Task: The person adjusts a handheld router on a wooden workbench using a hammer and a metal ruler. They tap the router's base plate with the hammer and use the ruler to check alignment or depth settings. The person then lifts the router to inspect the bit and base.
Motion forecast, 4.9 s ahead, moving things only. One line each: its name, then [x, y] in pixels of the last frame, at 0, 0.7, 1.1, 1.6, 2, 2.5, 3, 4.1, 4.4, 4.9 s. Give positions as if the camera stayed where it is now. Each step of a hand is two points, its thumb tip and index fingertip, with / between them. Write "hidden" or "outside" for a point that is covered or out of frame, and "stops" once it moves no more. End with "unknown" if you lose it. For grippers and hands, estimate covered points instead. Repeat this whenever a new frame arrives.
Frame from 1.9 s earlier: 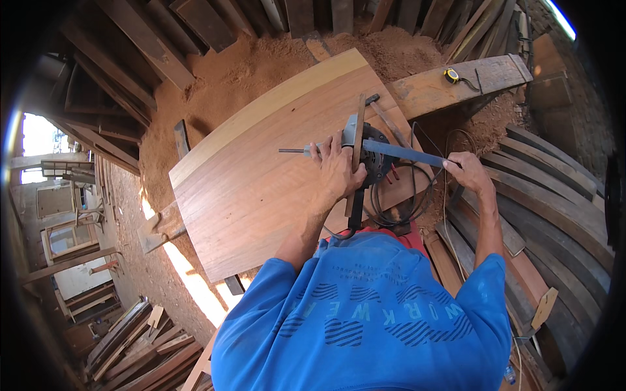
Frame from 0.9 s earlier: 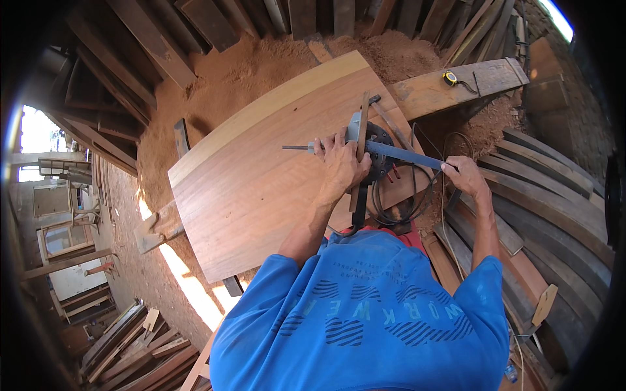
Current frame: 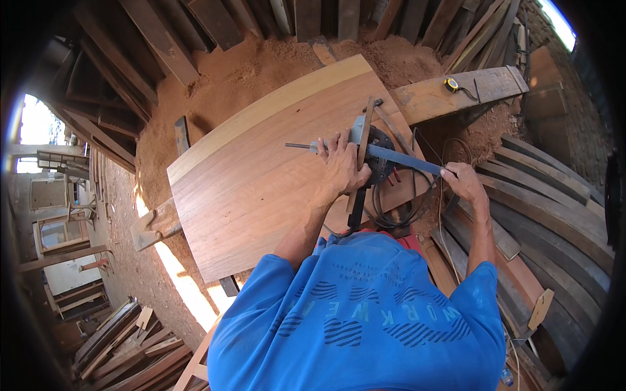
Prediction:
handheld router with wooden fence: [367, 156] [366, 157] [366, 154] [365, 154] [362, 156] [362, 164] [364, 163] [358, 166] stops
metal ruler (try square): [405, 159] [405, 159] [404, 158] [409, 147] [388, 145] [367, 136] stops
wooden-handled hammer: [391, 124] [391, 124] [391, 124] [391, 124] [391, 124] [391, 124] [391, 124] [436, 127] [428, 145] [421, 149]
left hand: [364, 168]/[354, 151] [364, 167]/[355, 150] [366, 161]/[355, 149] [366, 165]/[354, 149] [351, 186]/[349, 158] [338, 158]/[352, 144] [350, 144]/[334, 142] stops
right hand: [443, 172]/[450, 176] [443, 172]/[449, 176] [444, 172]/[448, 175] [446, 164]/[451, 169] [402, 171]/[403, 168] [418, 149]/[413, 140] [393, 185]/[386, 174] [427, 151]/[426, 148] [433, 160]/[429, 144] [428, 164]/[423, 146]

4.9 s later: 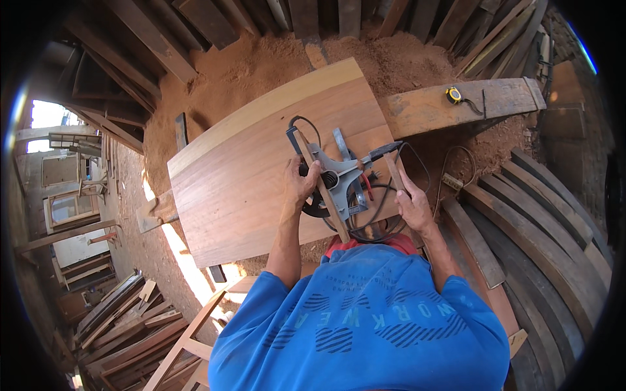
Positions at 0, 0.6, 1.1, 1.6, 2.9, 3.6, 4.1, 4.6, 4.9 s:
metal ruler (try square): [345, 153] [345, 153] [345, 153] [345, 153] hidden [379, 175] [367, 184] stops
wooden-handled hammer: [395, 175] [402, 172] [402, 122] [372, 140] [368, 145] stops
left hand: [318, 163]/[308, 161] [318, 163]/[308, 160] [311, 166]/[302, 166] [305, 170]/[291, 154] [322, 192]/[317, 173] [326, 191]/[323, 172] [326, 192]/[322, 173] [326, 191]/[323, 174] [328, 187]/[325, 171]
right hand: [401, 190]/[402, 169] [402, 191]/[402, 169] [410, 135]/[410, 123] [384, 153]/[385, 146] [359, 193]/[366, 177] [413, 198]/[415, 202] [403, 197]/[409, 202] stops

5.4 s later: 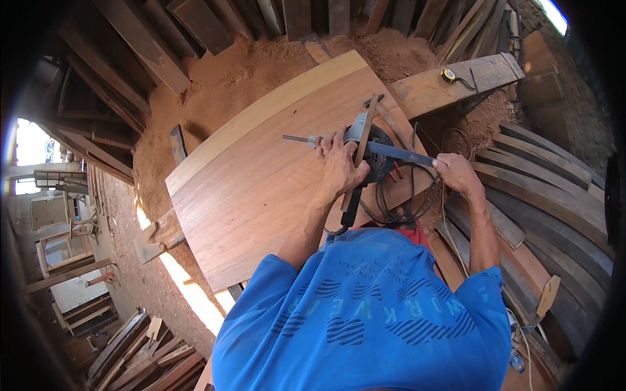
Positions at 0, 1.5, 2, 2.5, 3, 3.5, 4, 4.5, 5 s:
handheld router with wooden fence: [364, 152] [359, 159] stops
metal ruler (try square): [401, 153] [382, 143] [378, 148] stops
wooden-handled hammer: [390, 121] [390, 121] [392, 120] [406, 112] [416, 101] [406, 114] stops
left hand: [363, 168]/[355, 153] [341, 161]/[347, 146] [330, 155]/[319, 161] [333, 149]/[318, 153] [335, 148]/[321, 152] stops
right hand: [436, 163]/[441, 168] [396, 168]/[394, 162] [401, 147]/[406, 134] [406, 140]/[408, 136] [412, 125]/[404, 120] [407, 113]/[394, 102] [405, 115]/[393, 104] stops

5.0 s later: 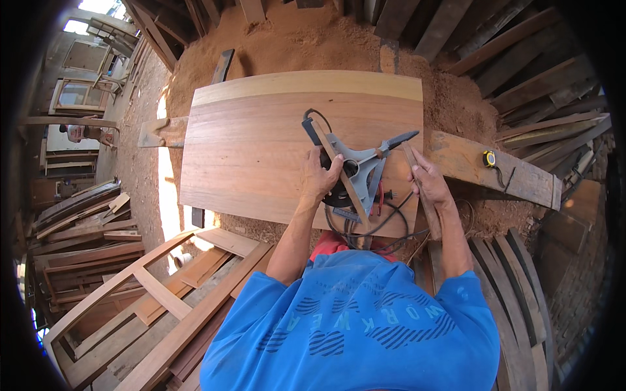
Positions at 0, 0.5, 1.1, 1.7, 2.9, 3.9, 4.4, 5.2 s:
handheld router with wooden fence: [348, 175] [347, 175] [347, 177] [347, 176] [346, 169] [351, 166] [353, 156] [355, 156]
metal ruler (try square): [376, 180] [376, 180] [376, 180] [376, 180] hidden [372, 194] [377, 182] [375, 167]
wooden-handled hammer: [413, 165] [427, 160] [402, 178] [399, 179] [388, 186] stops
left hand: [340, 158]/[326, 151] [340, 159]/[324, 150] [340, 157]/[323, 148] [328, 153]/[317, 139] [318, 178]/[319, 156] [327, 173]/[347, 152] [336, 150]/[357, 136] [339, 152]/[361, 137]
right hand: [415, 165]/[411, 148] [428, 162]/[429, 144] [403, 189]/[404, 173] [395, 176]/[396, 170] [369, 186]/[385, 176] [390, 213]/[392, 215] [394, 200]/[395, 203] [394, 186]/[396, 192]

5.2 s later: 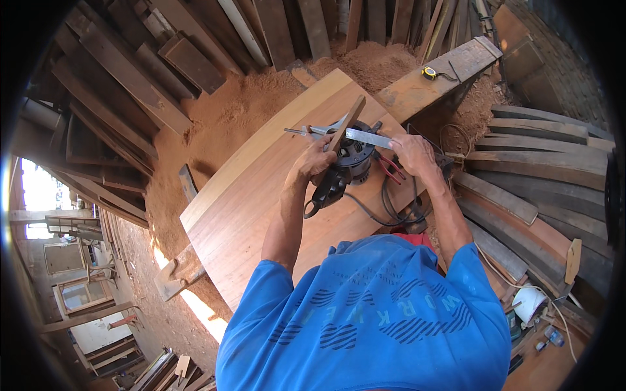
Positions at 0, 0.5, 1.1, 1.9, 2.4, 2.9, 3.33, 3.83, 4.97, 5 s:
handheld router with wooden fence: [347, 152] [346, 151] [348, 151] [351, 153] [352, 153] [360, 160] stops
metal ruler (try square): [369, 138] [366, 136] [368, 139] [372, 144] [373, 145] [381, 156] stops
left hand: [333, 158]/[338, 137] [334, 156]/[337, 136] [338, 159]/[340, 138] [344, 167]/[344, 141] [344, 169]/[344, 145] [354, 186]/[349, 158] stops
right hand: [393, 142]/[398, 146] [391, 141]/[394, 145] [395, 144]/[399, 147] [399, 150]/[403, 152] [399, 150]/[404, 153] [406, 158]/[409, 161] stops

